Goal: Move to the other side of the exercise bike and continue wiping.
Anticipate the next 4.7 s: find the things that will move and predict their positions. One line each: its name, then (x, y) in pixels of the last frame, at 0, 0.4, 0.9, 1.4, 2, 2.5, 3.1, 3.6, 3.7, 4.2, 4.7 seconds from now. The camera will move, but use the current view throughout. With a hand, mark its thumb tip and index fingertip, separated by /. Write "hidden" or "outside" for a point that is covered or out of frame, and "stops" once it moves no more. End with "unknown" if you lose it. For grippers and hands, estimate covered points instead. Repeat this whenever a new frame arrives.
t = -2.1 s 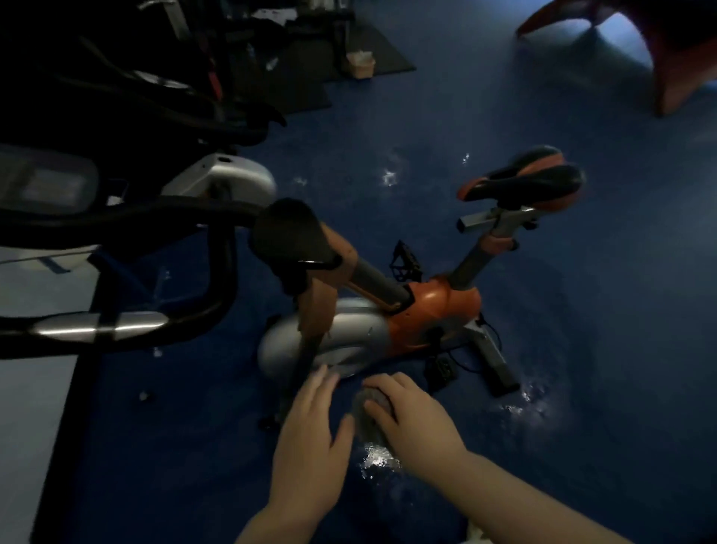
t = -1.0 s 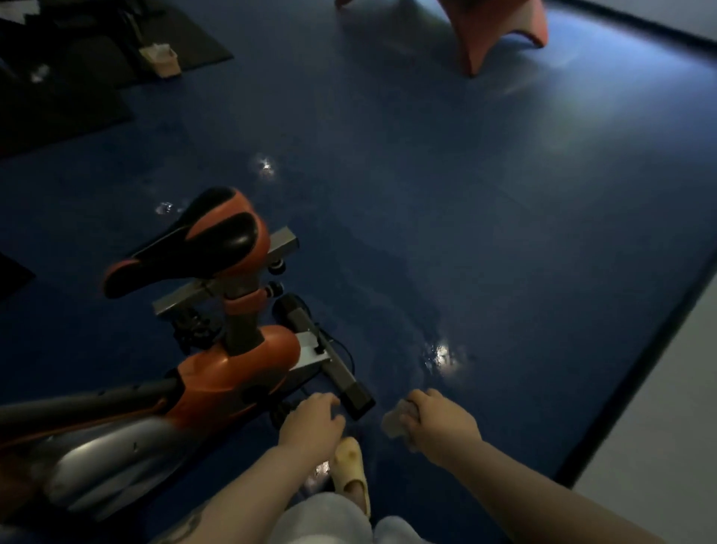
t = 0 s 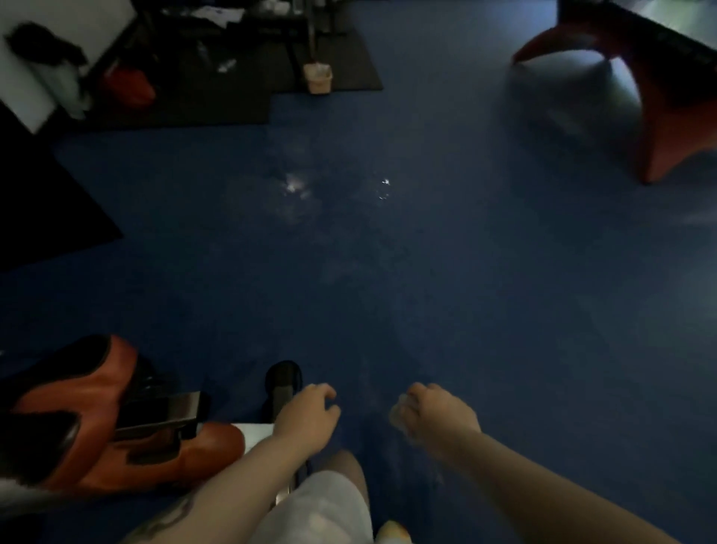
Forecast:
gray cleaning cloth: (402, 416) (353, 305) (330, 218) (259, 187) (122, 189) outside outside outside outside outside outside
left hand: (334, 402)/(335, 389) (317, 317)/(315, 314) (294, 243)/(295, 245) (241, 217)/(239, 222) (110, 227)/(107, 236) outside outside outside outside outside outside
right hand: (407, 409)/(407, 397) (356, 300)/(359, 294) (326, 206)/(328, 210) (250, 178)/(254, 184) (106, 180)/(112, 188) outside outside outside outside outside outside

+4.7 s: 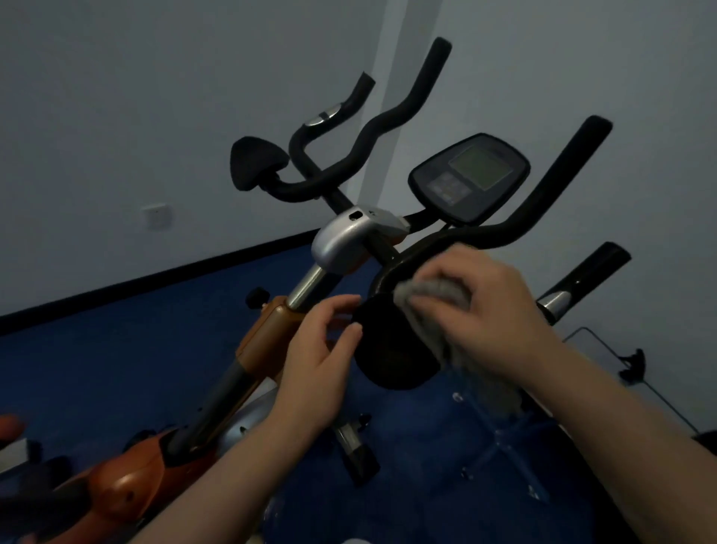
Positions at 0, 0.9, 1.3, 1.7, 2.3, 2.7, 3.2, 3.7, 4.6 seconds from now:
gray cleaning cloth: (437, 314) (411, 314) (415, 316) (414, 321) (400, 331) (507, 310) (429, 307) (435, 308) (545, 301)
left hand: (358, 324)/(367, 300) (390, 306)/(410, 289) (384, 305)/(403, 283) (377, 301)/(389, 275) (349, 341)/(364, 310) (409, 300)/(414, 270) (411, 292)/(413, 283) (412, 291)/(418, 287) (489, 297)/(496, 296)
right hand: (408, 297)/(409, 291) (426, 300)/(432, 305) (428, 304)/(436, 304) (423, 314)/(432, 310) (394, 348)/(394, 336) (503, 306)/(487, 300) (426, 292)/(426, 284) (433, 310)/(431, 284) (557, 273)/(556, 282)

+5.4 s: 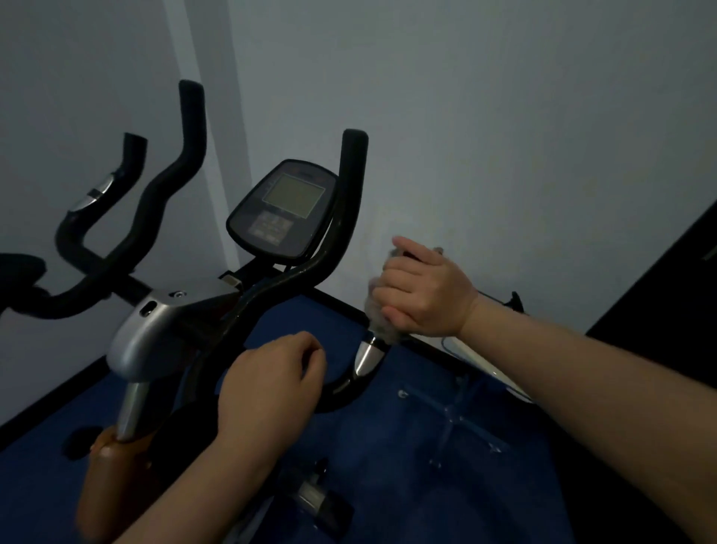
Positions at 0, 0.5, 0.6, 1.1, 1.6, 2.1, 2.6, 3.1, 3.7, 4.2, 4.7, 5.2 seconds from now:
gray cleaning cloth: (381, 311) (374, 317) (358, 343) (406, 256) (390, 278) (414, 238) (345, 342) (285, 384) (296, 424) (364, 362) (340, 379) (264, 313)
left hand: (320, 344)/(320, 359) (322, 331)/(313, 367) (325, 334)/(315, 368) (326, 332)/(317, 367) (326, 331)/(312, 365) (320, 326)/(308, 362) (273, 330)/(287, 328) (201, 381)/(213, 376) (232, 375)/(234, 377) (268, 344)/(276, 344) (251, 345)/(258, 343) (163, 394)/(169, 392)
right hand: (377, 287)/(381, 287) (371, 287)/(374, 291) (358, 329)/(354, 332) (417, 251)/(419, 241) (403, 269)/(403, 263) (442, 229)/(415, 233) (333, 369)/(318, 357) (274, 388)/(277, 363) (235, 364)/(258, 357) (357, 319)/(358, 322) (340, 339)/(349, 355) (242, 286)/(246, 273)

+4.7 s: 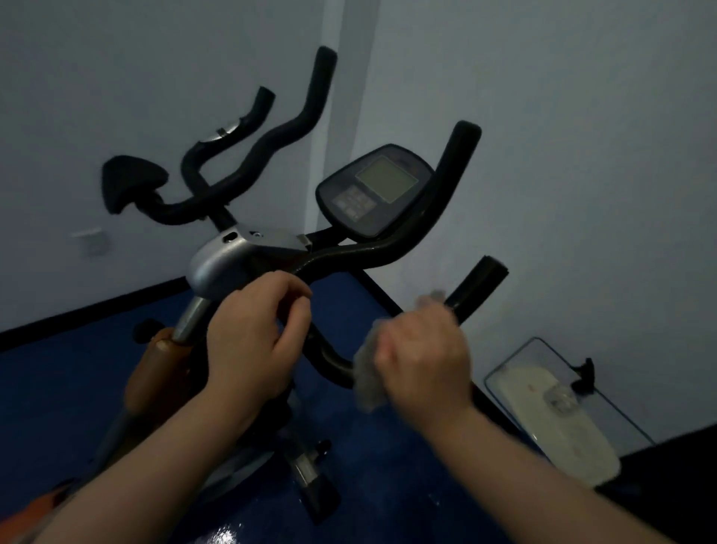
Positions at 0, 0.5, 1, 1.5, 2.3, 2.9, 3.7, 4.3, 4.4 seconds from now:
gray cleaning cloth: (372, 361) (324, 270) (272, 258) (276, 274) (255, 292) (249, 304) (314, 245) (368, 253) (346, 226)
left hand: (303, 294)/(310, 296) (219, 309)/(224, 311) (209, 308)/(227, 323) (210, 305)/(225, 318) (207, 309)/(223, 325) (207, 309)/(222, 325) (210, 307)/(222, 320) (279, 255)/(288, 253) (276, 259)/(285, 253)
right hand: (384, 323)/(387, 343) (314, 238)/(321, 228) (264, 274)/(257, 259) (252, 288)/(259, 279) (245, 293)/(243, 285) (243, 308)/(245, 296) (248, 289)/(263, 288) (347, 238)/(363, 243) (323, 219)/(338, 226)

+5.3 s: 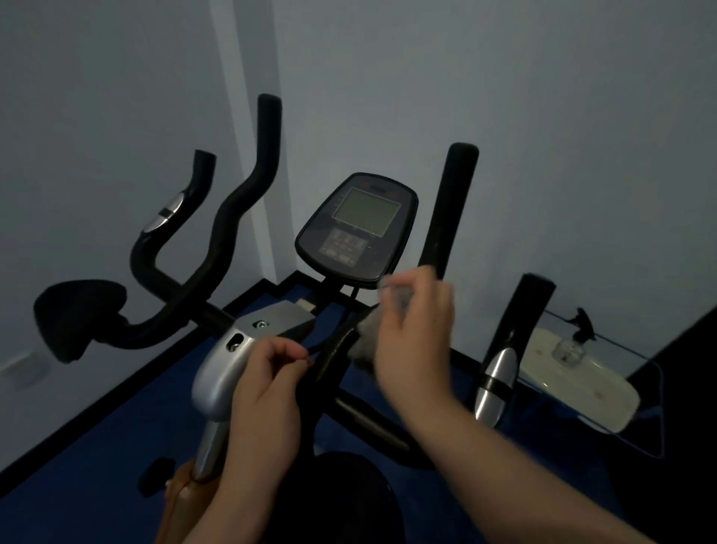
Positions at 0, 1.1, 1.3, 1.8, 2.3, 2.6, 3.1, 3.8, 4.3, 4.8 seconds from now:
gray cleaning cloth: (375, 323) (399, 296) (425, 243) (444, 249) (463, 208) (443, 247) (474, 203) (397, 262) (347, 301) (302, 365)
left hand: (301, 358)/(310, 355) (316, 335)/(324, 334) (364, 263)/(366, 259) (392, 251)/(400, 256) (410, 256)/(412, 274) (410, 256)/(411, 278) (409, 254)/(410, 275) (361, 314)/(368, 296) (324, 343)/(332, 327) (284, 403)/(300, 391)
right hand: (382, 287)/(383, 283) (381, 295)/(377, 276) (403, 227)/(416, 229) (428, 245)/(437, 238) (466, 180)/(479, 175) (469, 218)/(467, 221) (493, 160)/(496, 156) (403, 255)/(405, 260) (335, 297)/(341, 296) (282, 365)/(280, 359)

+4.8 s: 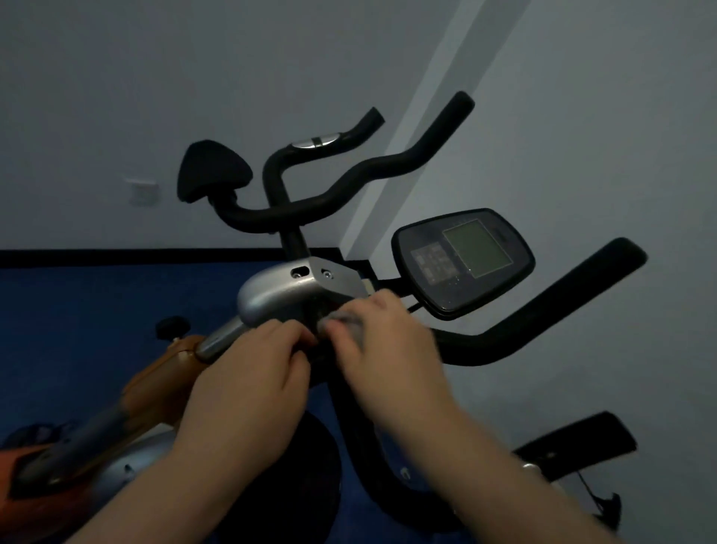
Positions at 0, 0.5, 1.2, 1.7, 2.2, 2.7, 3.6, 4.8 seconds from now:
gray cleaning cloth: (342, 328) (329, 381) (338, 319) (352, 317) (307, 330) (346, 340) (320, 244) (462, 212)
left hand: (307, 344)/(325, 346) (272, 349)/(293, 362) (280, 359)/(289, 367) (275, 360)/(293, 368) (248, 358)/(264, 372) (233, 318)/(241, 336) (281, 239)/(293, 247) (381, 239)/(377, 245)
right hand: (327, 314)/(328, 309) (305, 369)/(296, 362) (324, 332)/(324, 318) (339, 322)/(330, 316) (311, 316)/(298, 315) (299, 249)/(286, 247) (320, 250)/(330, 241) (462, 214)/(473, 212)

